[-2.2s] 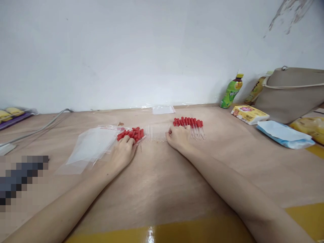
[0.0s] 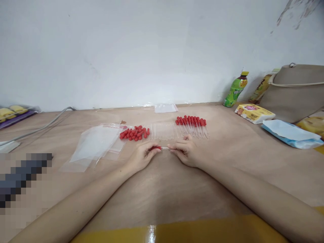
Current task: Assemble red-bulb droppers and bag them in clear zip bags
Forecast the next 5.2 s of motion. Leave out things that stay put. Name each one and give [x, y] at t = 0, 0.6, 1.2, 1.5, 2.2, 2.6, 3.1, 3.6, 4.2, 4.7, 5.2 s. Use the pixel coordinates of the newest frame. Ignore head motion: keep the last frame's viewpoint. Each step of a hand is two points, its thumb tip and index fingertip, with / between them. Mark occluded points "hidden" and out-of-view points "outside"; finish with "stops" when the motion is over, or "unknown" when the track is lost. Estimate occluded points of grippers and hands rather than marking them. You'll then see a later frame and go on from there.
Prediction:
red rubber bulb: [157, 148] [158, 152] [158, 148] [159, 151] [159, 151] [180, 117] stops
clear glass dropper tube: [167, 148] [167, 151] [168, 147] [168, 149] [168, 150] [184, 124] hidden hidden hidden hidden hidden
red rubber bulb: hidden hidden hidden hidden hidden hidden hidden hidden [140, 139] [157, 153] [157, 149]
clear glass dropper tube: hidden hidden hidden hidden hidden hidden hidden hidden [174, 126] [177, 127] [173, 145]
left hand: [159, 149]/[161, 149] [162, 153]/[163, 152] [159, 150]/[161, 147] [162, 152]/[162, 150] [160, 152]/[162, 148] [159, 152]/[162, 146] [158, 150]/[155, 148] [142, 140]/[139, 140] [147, 136]/[143, 137] [153, 156]/[153, 154] [158, 151]/[161, 151]
right hand: [172, 149]/[168, 150] [170, 150]/[168, 152] [172, 147]/[171, 148] [171, 148]/[172, 150] [170, 151]/[173, 153] [185, 122]/[188, 129] [180, 123]/[184, 128] [178, 129]/[180, 131] [177, 127]/[179, 131] [180, 130]/[174, 125] [176, 148]/[175, 148]

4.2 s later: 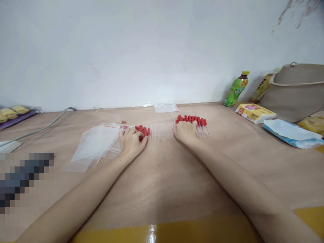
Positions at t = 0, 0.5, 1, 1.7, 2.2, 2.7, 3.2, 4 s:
red rubber bulb: [141, 138] [158, 153] [158, 149] [160, 153] [160, 154] [159, 153] [189, 114] hidden
clear glass dropper tube: [175, 126] [178, 126] [173, 145] [169, 152] [169, 153] [169, 152] [192, 124] hidden
left hand: [147, 136]/[144, 137] [154, 155]/[154, 153] [159, 151]/[162, 150] [161, 154]/[164, 154] [164, 157]/[164, 155] [163, 155]/[165, 153] [157, 153]/[160, 152] [147, 145]/[138, 142]
right hand: [177, 127]/[179, 131] [181, 130]/[175, 125] [177, 147]/[176, 147] [174, 151]/[173, 153] [174, 151]/[173, 154] [169, 151]/[171, 155] [190, 122]/[192, 127] [177, 125]/[179, 130]

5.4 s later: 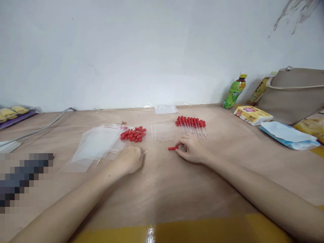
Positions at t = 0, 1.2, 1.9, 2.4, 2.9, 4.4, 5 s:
red rubber bulb: [173, 148] [175, 146] [176, 151] [176, 147] [178, 150] [190, 109] [184, 117]
clear glass dropper tube: [144, 153] [166, 147] [167, 150] [166, 148] [167, 151] [194, 119] [188, 126]
left hand: [141, 154]/[136, 162] [154, 150]/[163, 146] [154, 152]/[166, 149] [157, 149]/[164, 145] [158, 155]/[163, 152] [164, 156]/[167, 152] [164, 156]/[167, 153]
right hand: [178, 149]/[177, 148] [174, 149]/[171, 148] [175, 153]/[170, 152] [173, 150]/[172, 148] [174, 153]/[174, 153] [187, 113]/[188, 107] [183, 118]/[184, 115]

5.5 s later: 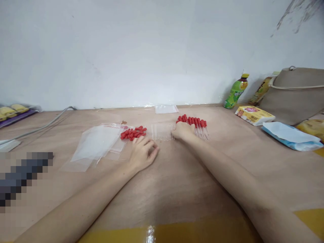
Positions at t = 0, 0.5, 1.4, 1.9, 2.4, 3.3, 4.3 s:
red rubber bulb: hidden hidden [159, 148] [160, 149] [162, 155] [161, 158] [165, 147]
clear glass dropper tube: hidden [173, 130] [172, 146] [171, 150] [171, 154] [171, 157] [176, 152]
left hand: [158, 148]/[156, 148] [143, 135]/[141, 135] [159, 149]/[161, 150] [161, 151]/[162, 151] [161, 155]/[164, 156] [164, 160]/[165, 159] [161, 155]/[162, 141]
right hand: [175, 131]/[176, 131] [174, 131]/[175, 131] [179, 150]/[175, 150] [177, 154]/[177, 156] [177, 154]/[174, 156] [176, 156]/[174, 158] [177, 154]/[180, 161]

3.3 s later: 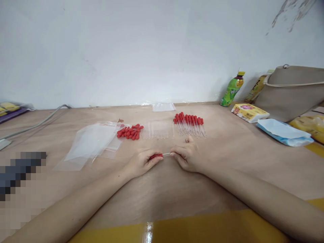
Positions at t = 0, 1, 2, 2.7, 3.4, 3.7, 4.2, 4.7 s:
red rubber bulb: [157, 155] [162, 144] [172, 122] stops
clear glass dropper tube: [168, 154] [173, 150] hidden hidden [177, 130] stops
red rubber bulb: hidden hidden hidden hidden [142, 121] [149, 136] [153, 141] [153, 143]
clear glass dropper tube: hidden hidden hidden hidden [174, 135] [170, 137] [163, 142] [163, 145]
left hand: [161, 158]/[162, 157] [158, 153]/[159, 139] [156, 151]/[158, 148] [136, 129]/[136, 127] [143, 124]/[144, 123] [150, 136]/[151, 136] [154, 143]/[155, 142] [156, 146]/[157, 143]
right hand: [172, 153]/[171, 156] [174, 152]/[177, 158] [174, 126]/[176, 128] [174, 125]/[177, 128] [179, 139]/[180, 139] [177, 138]/[173, 139] [171, 145]/[170, 146] [170, 148]/[169, 149]

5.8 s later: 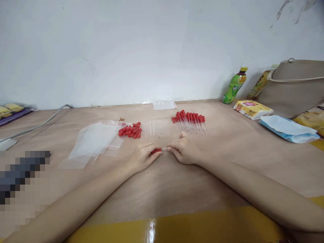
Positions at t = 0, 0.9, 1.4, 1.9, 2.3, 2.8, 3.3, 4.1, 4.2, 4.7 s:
red rubber bulb: [156, 151] [175, 118] hidden hidden hidden hidden hidden hidden hidden hidden
clear glass dropper tube: [166, 149] [178, 126] hidden hidden hidden hidden hidden hidden hidden hidden
red rubber bulb: hidden hidden hidden hidden hidden hidden [145, 129] [154, 143] [155, 142] [156, 145]
clear glass dropper tube: hidden hidden hidden [170, 128] [174, 128] [174, 134] [172, 134] [164, 144] stops
left hand: [161, 152]/[162, 152] [158, 149]/[158, 149] [158, 150]/[159, 149] [157, 148]/[157, 147] [134, 120]/[134, 120] [136, 128]/[135, 124] [148, 134]/[150, 130] [158, 147]/[157, 139] [157, 145]/[158, 143] [157, 146]/[160, 146]
right hand: [169, 148]/[170, 153] [177, 121]/[179, 125] [171, 125]/[174, 127] [172, 125]/[175, 129] [178, 130]/[179, 131] [181, 136]/[181, 138] [179, 137]/[175, 135] [170, 146]/[169, 147] [170, 146]/[169, 147] [170, 145]/[166, 146]

